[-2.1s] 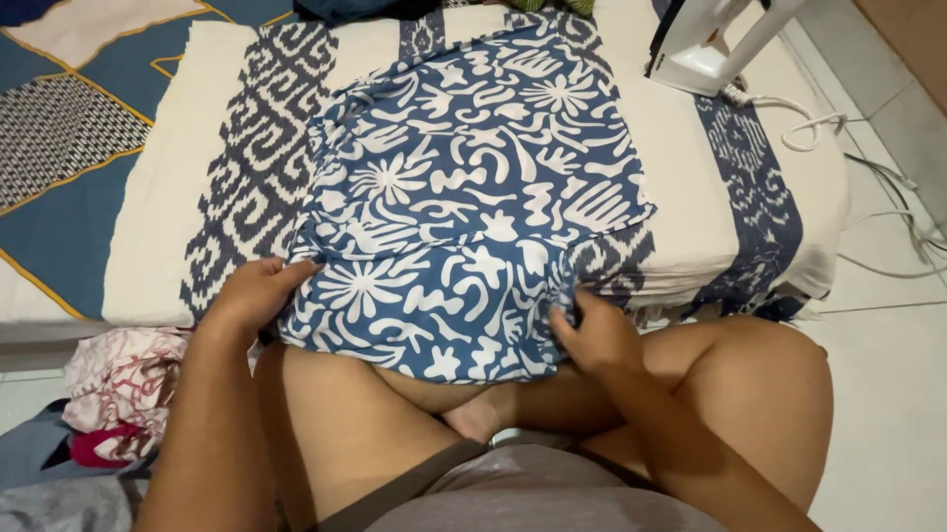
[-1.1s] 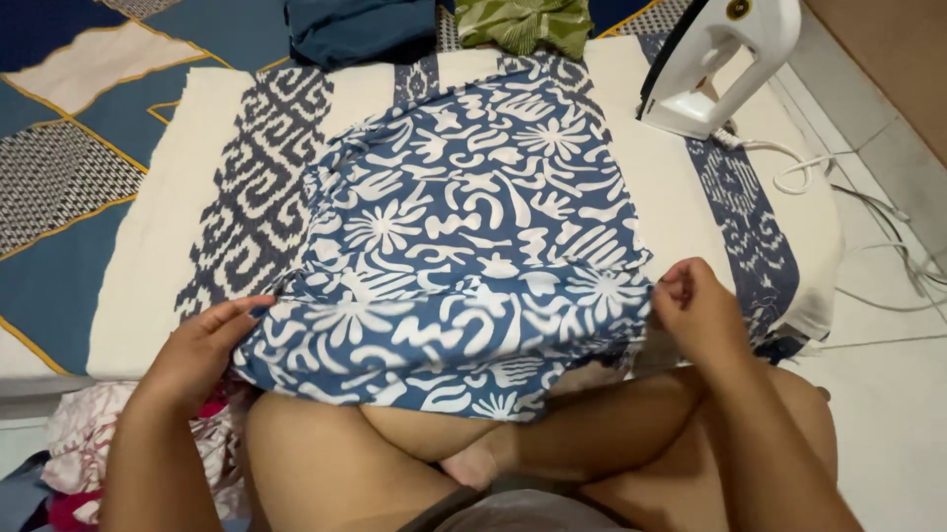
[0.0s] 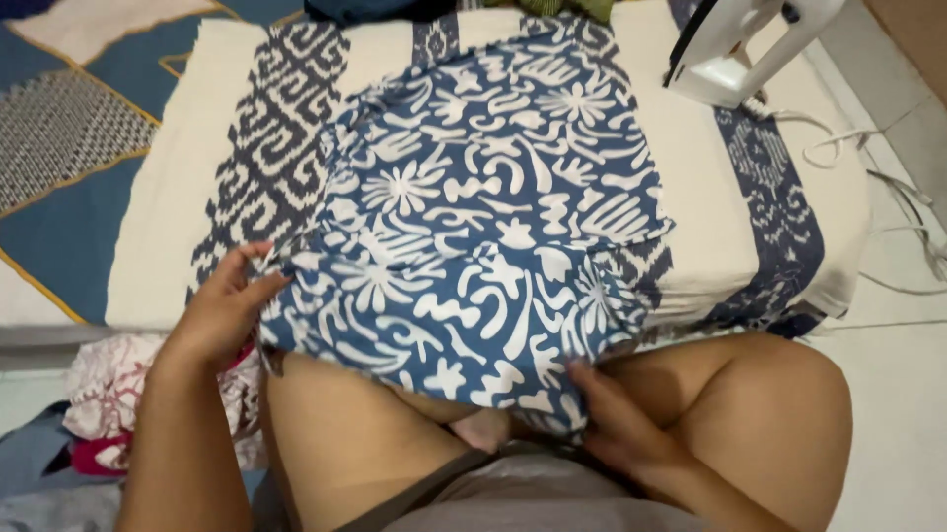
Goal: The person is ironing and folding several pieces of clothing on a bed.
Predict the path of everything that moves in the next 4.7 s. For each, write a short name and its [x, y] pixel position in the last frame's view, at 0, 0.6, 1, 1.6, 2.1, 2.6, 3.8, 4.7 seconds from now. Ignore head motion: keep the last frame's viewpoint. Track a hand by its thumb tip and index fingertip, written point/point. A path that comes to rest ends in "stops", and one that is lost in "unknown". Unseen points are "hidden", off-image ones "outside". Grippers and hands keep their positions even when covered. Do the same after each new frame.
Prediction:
blue and white patterned shorts: [476, 229] [476, 238] [499, 189] [490, 170] [493, 160] [492, 169] [481, 160] [497, 151]
left hand: [282, 283]/[276, 250] [247, 243]/[285, 231] [308, 149]/[336, 173] [364, 153]/[342, 148] [338, 146]/[320, 155] [332, 149]/[316, 152] [337, 114]/[327, 131] [343, 164]/[319, 152]
right hand: [570, 368]/[543, 365] [684, 331]/[649, 333] [697, 99]/[646, 117] [576, 79]/[571, 60] [628, 117]/[622, 83] [597, 102]/[607, 111] [574, 18]/[576, 15] [633, 199]/[634, 173]

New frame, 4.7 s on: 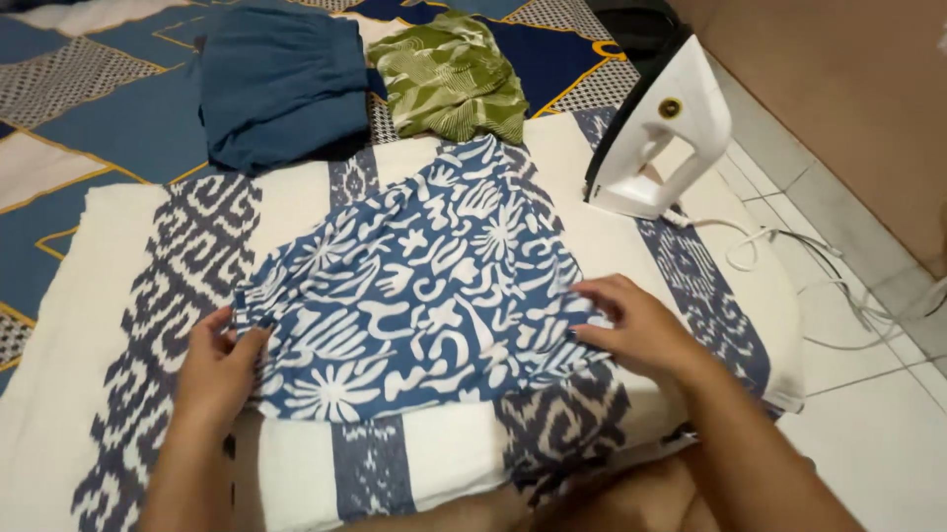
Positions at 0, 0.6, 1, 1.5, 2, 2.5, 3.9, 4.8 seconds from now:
blue and white patterned shorts: [429, 296] [431, 304] [438, 307] [436, 307] [439, 306] [444, 310] [448, 312] [439, 307]
left hand: [258, 333]/[230, 318] [263, 339]/[234, 328] [264, 341]/[238, 331] [260, 343]/[239, 335] [263, 346]/[240, 338] [283, 342]/[239, 325] [590, 446]/[576, 411] [394, 360]/[353, 312]
right hand: [578, 331]/[575, 302] [579, 328]/[583, 323] [584, 301]/[582, 292] [575, 323]/[558, 302] [597, 325]/[587, 312] [604, 333]/[596, 320] [606, 320]/[603, 303] [447, 354]/[459, 289]

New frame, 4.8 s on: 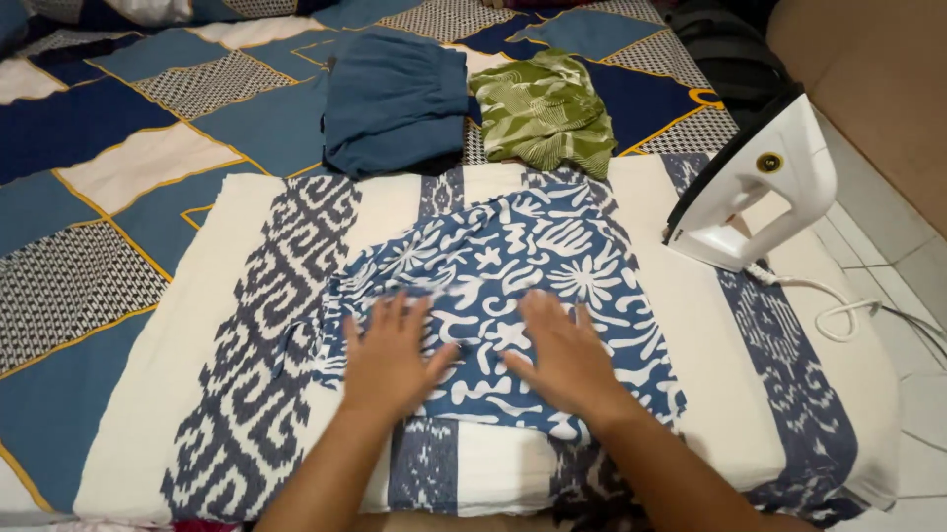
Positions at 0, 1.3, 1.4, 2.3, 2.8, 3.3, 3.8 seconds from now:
blue and white patterned shorts: [503, 310] [495, 307] [497, 303] [483, 302] [485, 301] [483, 304] [495, 306]
white clothes iron: [755, 185] [550, 218] [523, 206] [453, 203] [426, 224] [438, 215] [588, 181]
left hand: [457, 352]/[425, 303] [343, 253]/[343, 277] [336, 249]/[339, 266] [333, 247]/[335, 258] [331, 251]/[333, 262] stops
right hand: [505, 355]/[524, 296] [567, 213]/[567, 191] [533, 209]/[536, 191] [462, 200]/[461, 190] [425, 216]/[425, 204] [441, 210]/[441, 197] [582, 177]/[594, 159]

